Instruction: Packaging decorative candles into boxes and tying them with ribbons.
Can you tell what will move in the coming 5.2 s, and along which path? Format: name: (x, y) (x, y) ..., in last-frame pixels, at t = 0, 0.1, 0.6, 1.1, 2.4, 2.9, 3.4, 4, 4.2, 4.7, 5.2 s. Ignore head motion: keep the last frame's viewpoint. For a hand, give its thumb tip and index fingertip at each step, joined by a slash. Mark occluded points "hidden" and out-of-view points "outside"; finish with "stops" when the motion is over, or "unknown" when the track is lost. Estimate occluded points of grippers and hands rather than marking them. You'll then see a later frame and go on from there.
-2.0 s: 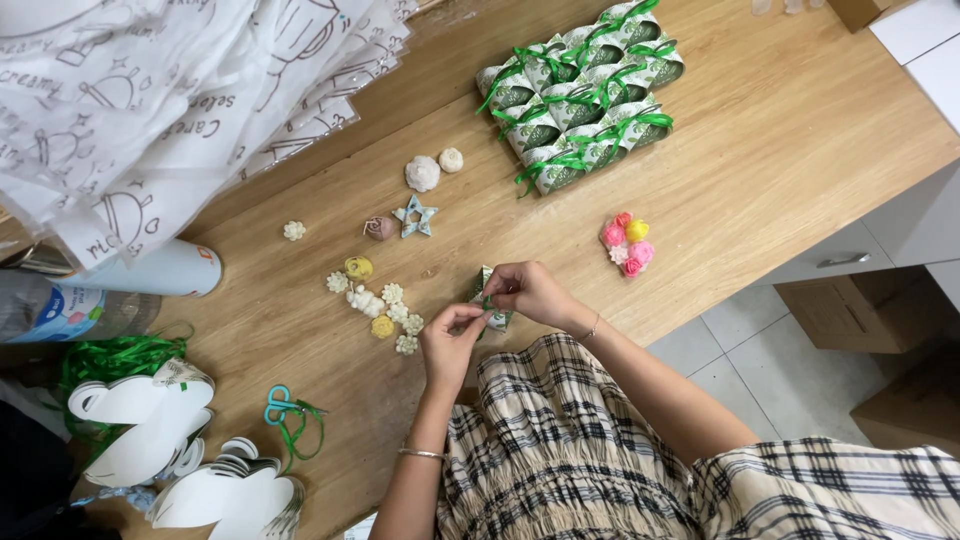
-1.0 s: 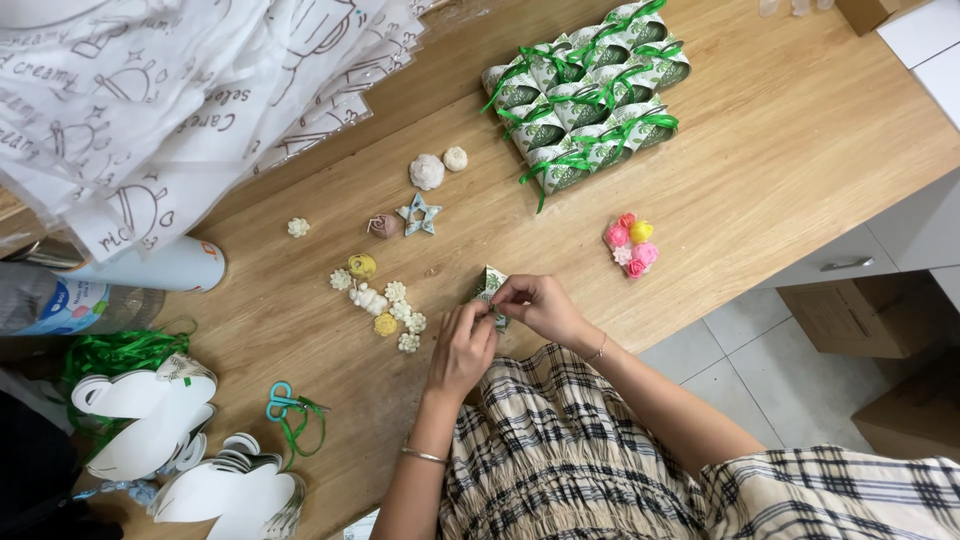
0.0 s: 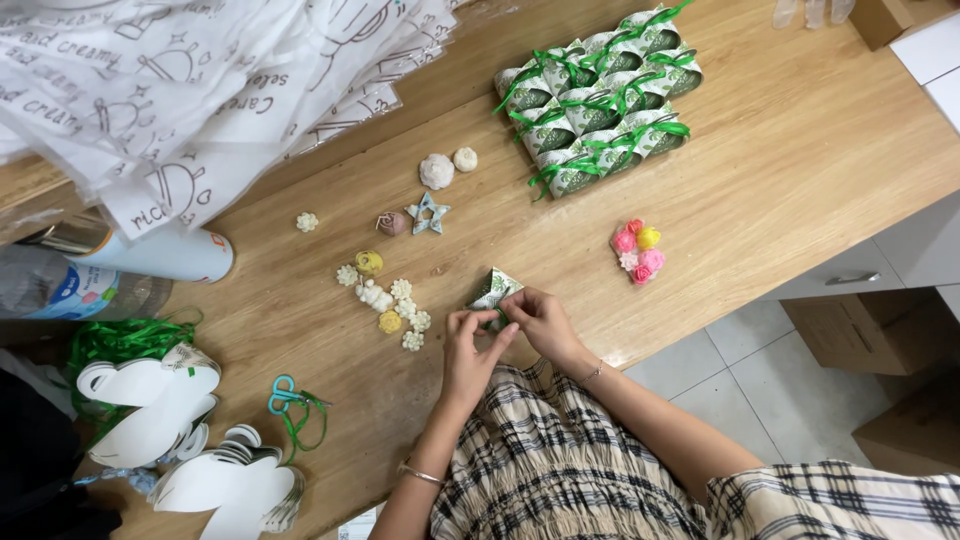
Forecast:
green patterned gift box with ribbon: (497, 297) (499, 299) (497, 298) (497, 293) (547, 312) (700, 111) (717, 114) stops
petal-shaped folding paper box: (228, 492) (228, 492) (228, 492) (228, 492) (228, 492) (228, 492) (228, 492) (228, 492) (228, 492) (197, 504) outside
left hand: (512, 332)/(494, 315) (517, 332)/(495, 317) (487, 331)/(484, 329) (470, 325)/(467, 330) unknown
right hand: (505, 307)/(504, 309) (507, 306)/(504, 311) (521, 289)/(520, 297) (524, 269)/(530, 271) (564, 292)/(557, 281) (724, 94)/(716, 89) (706, 137)/(706, 109) (566, 334)/(552, 315) (549, 351)/(542, 334) (411, 507)/(397, 494) (415, 463)/(402, 449)

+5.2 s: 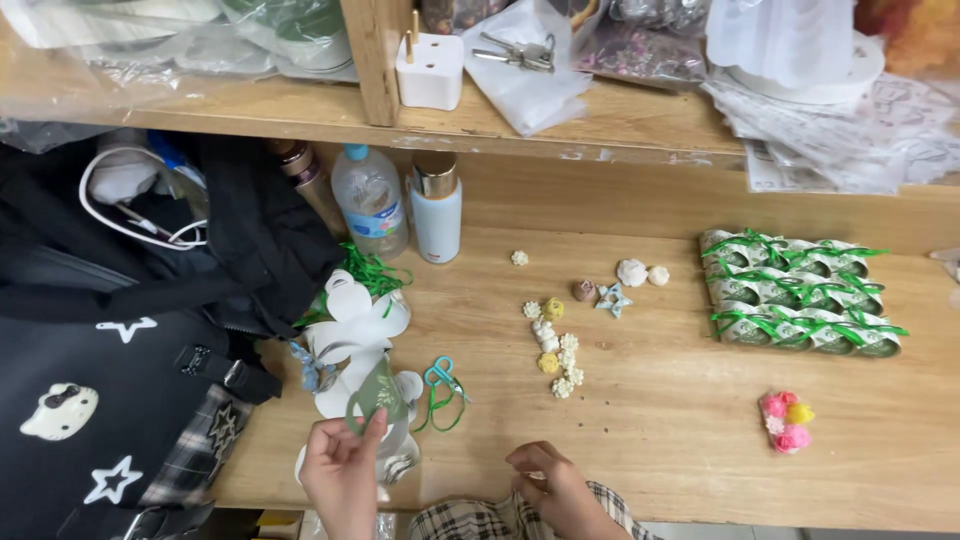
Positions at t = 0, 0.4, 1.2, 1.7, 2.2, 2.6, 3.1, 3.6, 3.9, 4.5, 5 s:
petal-shaped folding paper box: (367, 393) (555, 395) (642, 380) stops
small printed plastic bag: hidden hidden hidden hidden hidden (874, 87) outside (730, 431) (591, 422) (550, 451) (565, 417)
translucent white silicone mold: (787, 48) (787, 48) (787, 48) (819, 4) (813, 25) outside (812, 63) hidden hidden hidden hidden
left hand: (381, 419)/(365, 425) (573, 481)/(568, 476) (604, 321)/(607, 306) (878, 90)/(891, 65) (822, 73)/(827, 53) (850, 33)/(851, 15) (837, 150)/(843, 116) (741, 434)/(704, 369) (589, 428)/(587, 417) (530, 440)/(544, 440) (566, 424)/(562, 393)
right hand: (518, 481)/(511, 463) (585, 422)/(586, 405) (655, 411)/(651, 396) (958, 102)/outside (860, 133)/(868, 119) (905, 94)/(915, 86) outside (713, 377)/(710, 349) (642, 410)/(652, 382) (598, 426)/(583, 431) (582, 430)/(575, 407)

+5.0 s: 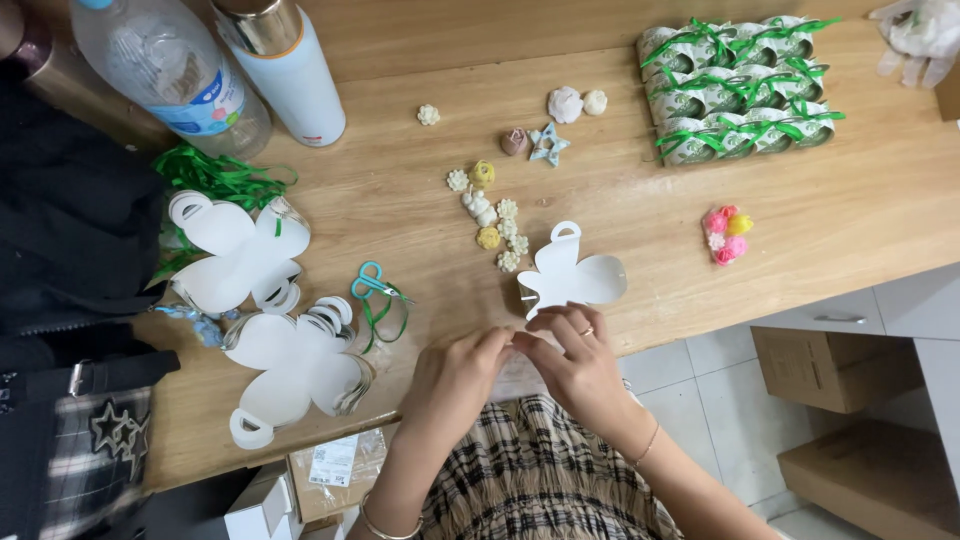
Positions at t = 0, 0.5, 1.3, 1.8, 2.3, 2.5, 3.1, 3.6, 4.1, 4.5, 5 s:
small printed plastic bag: (510, 345) (535, 342) (556, 345) (522, 381) (509, 386) (507, 383) (506, 363) (509, 378) (519, 382) (526, 380) (535, 371)
white bear-shaped candle: (478, 207) (478, 207) (478, 207) (478, 207) (464, 214) (471, 205) (551, 200) (595, 235) (639, 265) (659, 275) (664, 283)
left hand: (513, 353)/(502, 322) (531, 351)/(524, 349) (605, 412)/(554, 319) (549, 395)/(495, 338) (536, 392)/(472, 353) (535, 391)/(472, 350) (531, 381)/(481, 321) (528, 398)/(491, 330) (536, 404)/(505, 333) (543, 403)/(514, 333) (550, 395)/(523, 325)
right hand: (530, 351)/(519, 331) (539, 336)/(525, 329) (547, 339)/(527, 320) (512, 304)/(500, 311) (458, 231)/(476, 211) (467, 218)/(482, 194) (582, 191)/(545, 178) (620, 247)/(574, 192) (636, 302)/(614, 225) (667, 301)/(632, 237) (686, 259)/(627, 252)

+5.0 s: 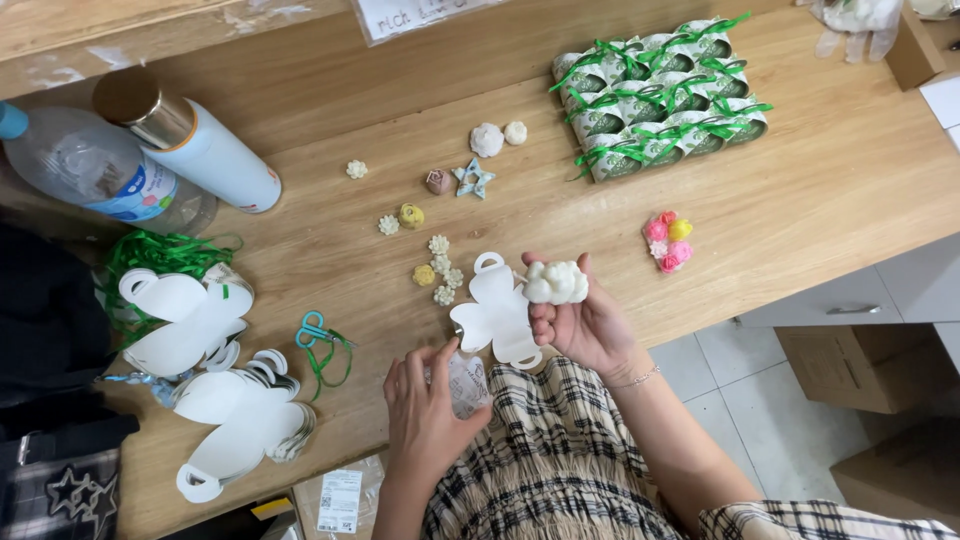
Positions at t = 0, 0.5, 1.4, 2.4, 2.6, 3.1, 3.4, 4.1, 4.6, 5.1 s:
small printed plastic bag: (466, 384) (490, 362) (511, 345) (549, 335) (546, 336) (513, 320) (511, 327) (545, 316) (570, 332) (590, 331)
white bear-shaped candle: (555, 282) (561, 273) (642, 244) (560, 319) (556, 320) (554, 303) (537, 300) (552, 298) (563, 337) (592, 340)
left hand: (485, 407)/(449, 339) (503, 386)/(479, 316) (521, 374)/(504, 301) (550, 368)/(534, 267) (550, 372)/(538, 271) (495, 316)/(452, 281) (506, 323)/(510, 309) (547, 324)/(542, 295) (530, 293)/(553, 300) (527, 300)/(565, 278)
right hand: (591, 257)/(530, 257) (584, 289)/(549, 244) (654, 253)/(617, 244) (568, 326)/(553, 311) (566, 333)/(550, 307) (566, 323)/(559, 302) (558, 323)/(554, 302) (574, 356)/(567, 315) (618, 336)/(601, 331) (654, 300)/(635, 312)

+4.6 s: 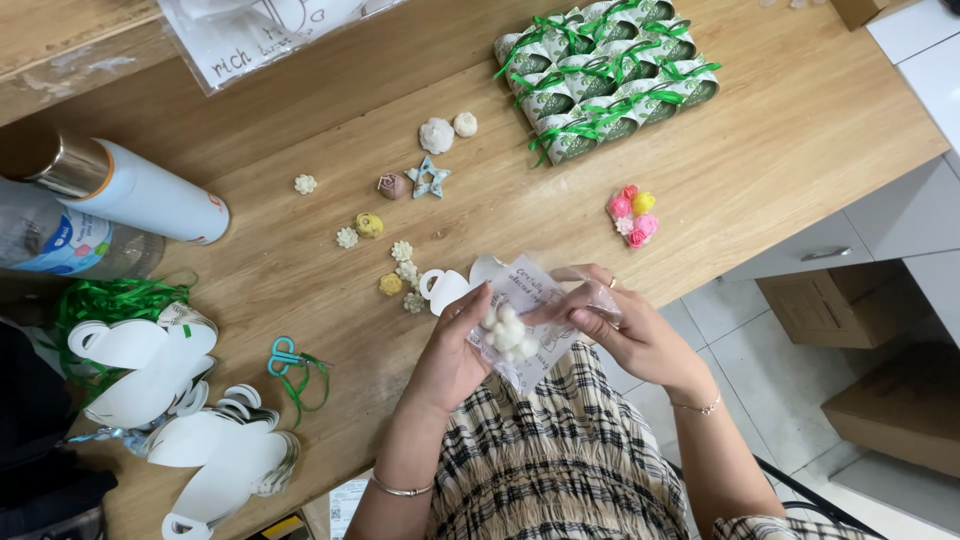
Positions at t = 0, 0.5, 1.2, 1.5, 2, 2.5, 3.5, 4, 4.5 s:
small printed plastic bag: (525, 322) (541, 320) (532, 309) (526, 304) (528, 310) (529, 314) (524, 367) (508, 372) (511, 376)
white bear-shaped candle: (509, 333) (532, 334) (531, 320) (529, 316) (524, 316) (530, 325) (526, 370) (510, 375) (513, 377)
left hand: (479, 289)/(506, 292) (468, 300)/(512, 270) (506, 290)/(513, 291) (486, 285)/(474, 263) (495, 309)/(485, 295) (542, 354)/(499, 263) (529, 399)/(518, 361) (514, 400)/(467, 336) (517, 394)/(488, 349)
right hand: (571, 321)/(556, 318) (602, 280)/(586, 294) (561, 298)/(553, 278) (562, 277)/(564, 264) (563, 289)/(562, 281) (558, 278)/(557, 275) (539, 333)/(539, 340) (528, 348)/(532, 350) (526, 346)/(521, 350)

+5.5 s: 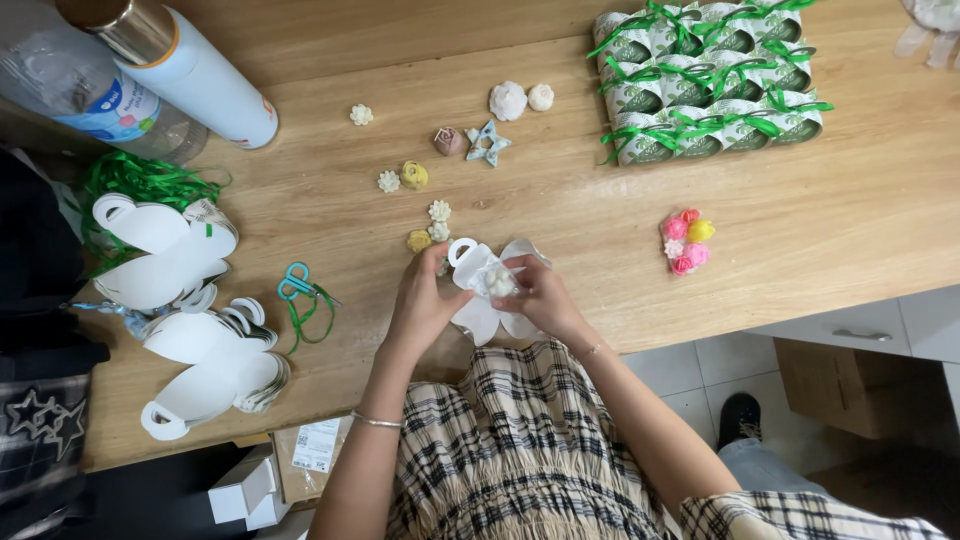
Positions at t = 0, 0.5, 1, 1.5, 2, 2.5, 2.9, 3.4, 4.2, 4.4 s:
petal-shaped folding paper box: (494, 295) (501, 296) (504, 296) (506, 287) (509, 277) (527, 265) (531, 262) (541, 264) (548, 259) (550, 259)
left hand: (473, 290)/(442, 245) (494, 293)/(472, 254) (498, 297)/(477, 259) (512, 299)/(480, 263) (526, 315)/(477, 259) (491, 284)/(453, 237) (524, 279)/(518, 240) (542, 286)/(537, 246) (556, 281)/(540, 242) (556, 279)/(539, 242)
right hand: (497, 302)/(505, 266) (488, 310)/(501, 273) (547, 307)/(576, 289) (517, 291)/(528, 281) (513, 298)/(528, 282) (538, 272)/(533, 257) (538, 267)/(537, 254) (552, 266)/(557, 243) (566, 263)/(563, 250) (600, 247)/(605, 216)

